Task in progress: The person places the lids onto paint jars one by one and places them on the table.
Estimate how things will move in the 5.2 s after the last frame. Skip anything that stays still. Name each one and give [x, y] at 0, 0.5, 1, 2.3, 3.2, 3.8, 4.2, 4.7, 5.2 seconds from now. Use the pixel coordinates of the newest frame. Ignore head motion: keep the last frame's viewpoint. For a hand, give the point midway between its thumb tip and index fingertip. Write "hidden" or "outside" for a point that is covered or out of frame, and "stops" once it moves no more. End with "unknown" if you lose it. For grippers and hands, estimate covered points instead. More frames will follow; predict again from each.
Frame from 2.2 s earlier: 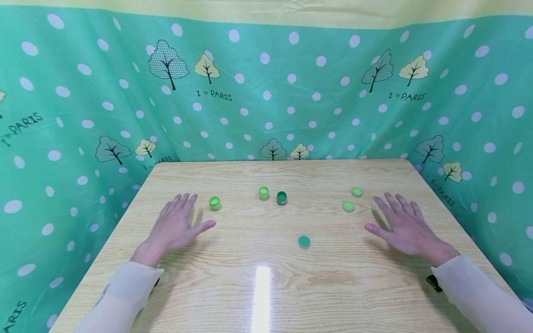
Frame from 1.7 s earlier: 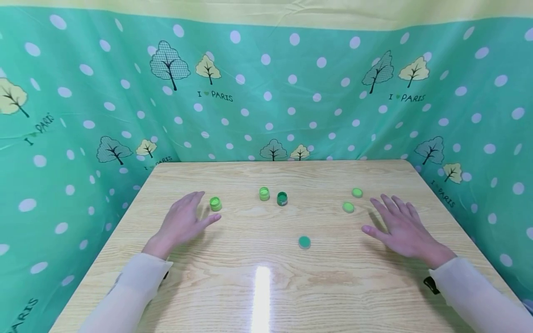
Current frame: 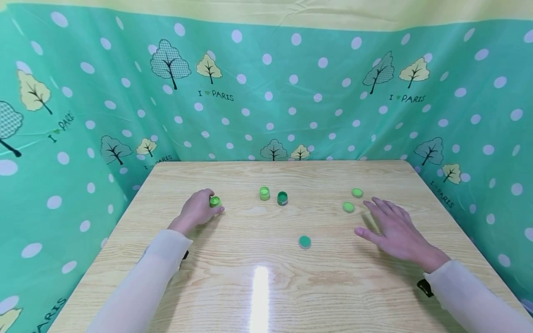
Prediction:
light green paint jar: [215, 203] [215, 202] [215, 202] [229, 208] [241, 215] [245, 219] [247, 220] stops
left hand: [213, 201] [211, 205] [213, 206] [228, 213] [239, 222] [243, 225] [246, 226] [246, 228] [249, 230]
right hand: [361, 217] [359, 215] [356, 212] [353, 207] [347, 206] stops

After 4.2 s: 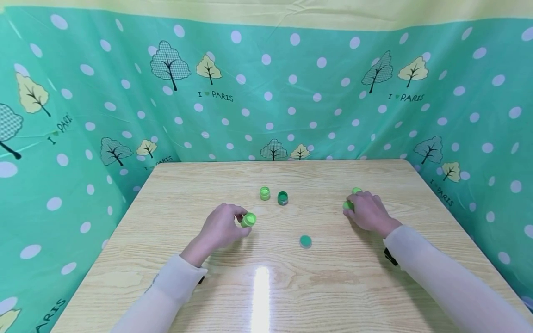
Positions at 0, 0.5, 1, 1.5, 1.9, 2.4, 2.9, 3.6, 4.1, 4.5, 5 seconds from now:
light green paint jar: [248, 220] [250, 222] [251, 223] [253, 225] [252, 225] [255, 226] [258, 230] [262, 236] [265, 239] [267, 240] [270, 241]
light green jar lid: [348, 206] [348, 205] [346, 206] [342, 208] [337, 211] [333, 214] [327, 219] [321, 226] [315, 230] [310, 233] [306, 234]
left hand: [246, 225] [247, 228] [250, 230] [251, 233] [250, 232] [252, 233] [255, 236] [260, 243] [261, 245] [264, 247] [265, 249]
right hand: [345, 205] [345, 206] [344, 207] [338, 210] [335, 213] [328, 216] [323, 221] [316, 228] [310, 233] [305, 235] [301, 238]

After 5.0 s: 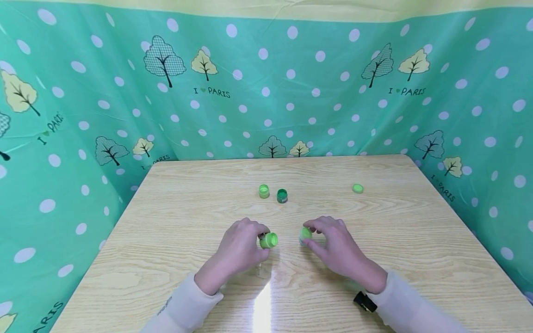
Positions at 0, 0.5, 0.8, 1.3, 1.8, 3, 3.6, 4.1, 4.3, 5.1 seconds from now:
light green paint jar: [269, 240] [272, 242] [274, 242] [277, 243] stops
light green jar lid: [306, 233] [301, 235] [298, 236] [295, 237] [290, 238] [287, 242] stops
left hand: [264, 248] [267, 251] [271, 250] [272, 251] [271, 254] [273, 256] stops
right hand: [301, 236] [296, 238] [293, 239] [290, 241] [286, 243] [282, 247] stops

